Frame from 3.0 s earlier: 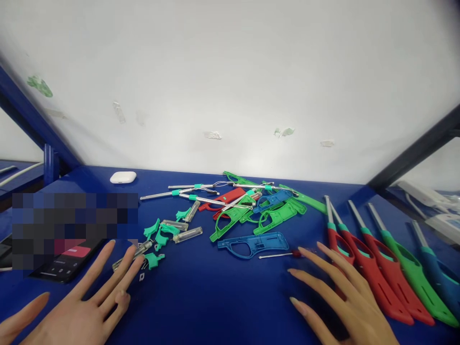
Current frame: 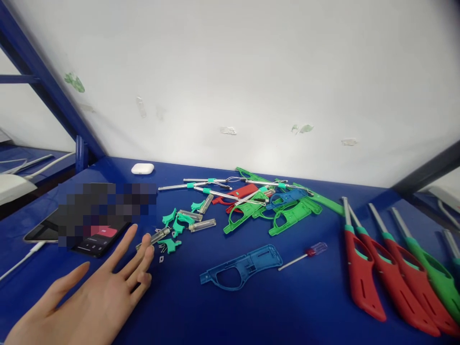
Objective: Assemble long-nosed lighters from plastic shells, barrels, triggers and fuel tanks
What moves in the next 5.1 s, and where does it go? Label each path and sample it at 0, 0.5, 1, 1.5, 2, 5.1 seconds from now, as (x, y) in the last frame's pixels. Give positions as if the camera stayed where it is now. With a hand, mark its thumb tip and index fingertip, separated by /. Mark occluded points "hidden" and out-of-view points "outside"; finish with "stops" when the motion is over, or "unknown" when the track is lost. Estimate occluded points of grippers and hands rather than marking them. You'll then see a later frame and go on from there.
blue plastic lighter shell half: (243, 267) (243, 267) (243, 267) (243, 267) (243, 267) (235, 273)
metal barrel with green collar and wires: (217, 195) (217, 195) (217, 194) (219, 186) (226, 213) (185, 291)

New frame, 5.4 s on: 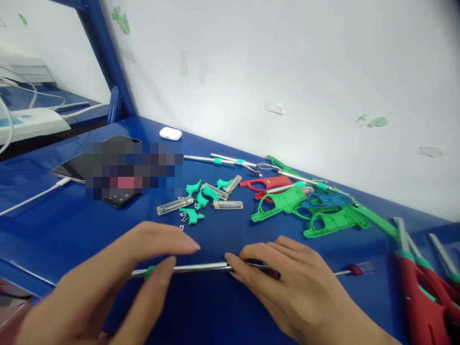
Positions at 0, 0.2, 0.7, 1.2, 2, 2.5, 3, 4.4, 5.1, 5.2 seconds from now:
blue plastic lighter shell half: (263, 268) (262, 268) (258, 272) (254, 277) (259, 279) (258, 278) (258, 280) (260, 280) stops
metal barrel with green collar and wires: (188, 267) (194, 267) (191, 263) (189, 263) (182, 255) stops
right hand: (261, 257)/(228, 265) (258, 258)/(228, 266) (262, 285)/(251, 259) (259, 283)/(246, 268) (267, 312)/(259, 285) (275, 278)/(269, 295) (277, 268)/(267, 276) (318, 283)/(279, 294) (303, 278)/(272, 287) (300, 270)/(270, 285)

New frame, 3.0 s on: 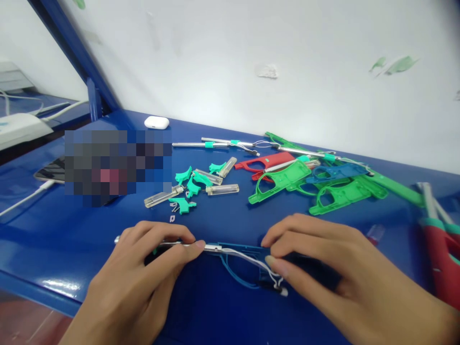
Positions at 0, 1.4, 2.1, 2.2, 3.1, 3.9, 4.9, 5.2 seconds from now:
right hand: (273, 251)/(266, 260) (324, 263)/(279, 278) (306, 258)/(273, 270) (302, 250)/(271, 269) (260, 306)/(269, 286) (274, 264)/(271, 267) (280, 274)/(255, 254) (288, 275)/(287, 259)

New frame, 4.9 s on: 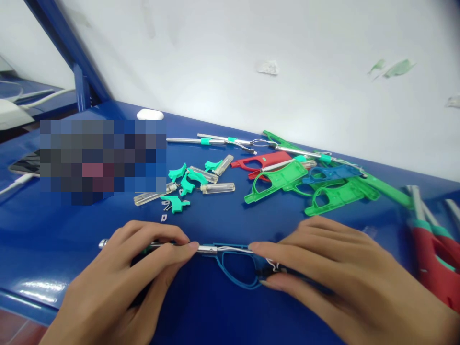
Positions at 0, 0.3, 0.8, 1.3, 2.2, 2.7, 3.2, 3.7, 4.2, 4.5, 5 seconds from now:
blue plastic lighter shell half: (254, 265) (256, 264) (254, 263) (254, 262) (255, 261) (255, 259) (270, 257) (268, 251) stops
metal barrel with green collar and wires: (161, 245) (161, 246) (160, 246) (160, 246) (167, 236) stops
teal plastic trigger: (176, 204) (176, 204) (176, 204) (176, 204) (176, 204) (198, 218) (247, 265) (238, 251) (238, 249) (240, 252) (248, 259)
left hand: (172, 257)/(193, 257) (173, 255)/(194, 255) (176, 256)/(195, 256) (172, 257)/(194, 257) (171, 210)/(178, 164) (203, 218)/(214, 185) (256, 267)/(259, 260) (235, 262)/(252, 253) (243, 274)/(259, 250) (252, 275)/(262, 248) (261, 269)/(257, 252)
right hand: (275, 278)/(250, 257) (283, 278)/(282, 261) (279, 267)/(274, 273) (280, 264)/(277, 277) (275, 264)/(274, 270) (280, 257)/(270, 269) (280, 258)/(271, 271) (297, 258)/(273, 265) (301, 250)/(262, 258) (305, 246)/(263, 259) (280, 252)/(260, 266)

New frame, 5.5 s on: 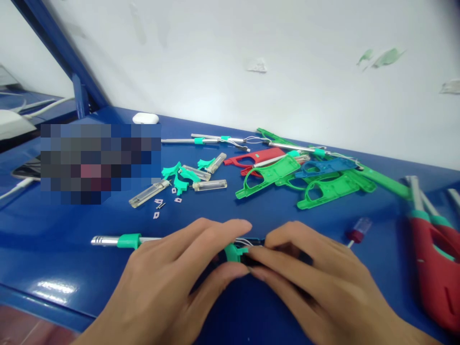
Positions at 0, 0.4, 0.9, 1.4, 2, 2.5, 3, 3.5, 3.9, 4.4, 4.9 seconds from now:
blue plastic lighter shell half: (259, 245) (253, 244) (253, 242) (249, 245) (251, 244) (254, 241) (255, 242) (258, 242) (257, 242) (257, 241) (254, 248)
metal barrel with green collar and wires: (152, 241) (145, 250) (151, 239) (154, 238) (156, 234) (155, 234) (154, 237) (157, 235) (157, 234) (157, 232) (160, 229)
teal plastic trigger: (234, 253) (235, 253) (238, 256) (237, 253) (240, 256) (244, 254) (247, 252) (244, 249) (244, 249) (242, 248) (246, 253)
left hand: (243, 260)/(245, 229) (241, 262)/(241, 220) (225, 263)/(243, 223) (232, 258)/(249, 218) (245, 256)/(247, 250) (234, 251)/(249, 251) (214, 254)/(247, 248) (200, 251)/(251, 259) (212, 265)/(248, 257) (214, 259)/(256, 251) (198, 267)/(245, 255)
right hand: (270, 254)/(248, 262) (272, 240)/(253, 254) (274, 242)/(251, 253) (269, 248)/(252, 257) (267, 257)/(253, 263) (269, 247)/(257, 259) (268, 247)/(262, 260) (269, 246)/(257, 267) (272, 255)/(259, 272) (269, 262)/(250, 259) (260, 254)/(252, 257)

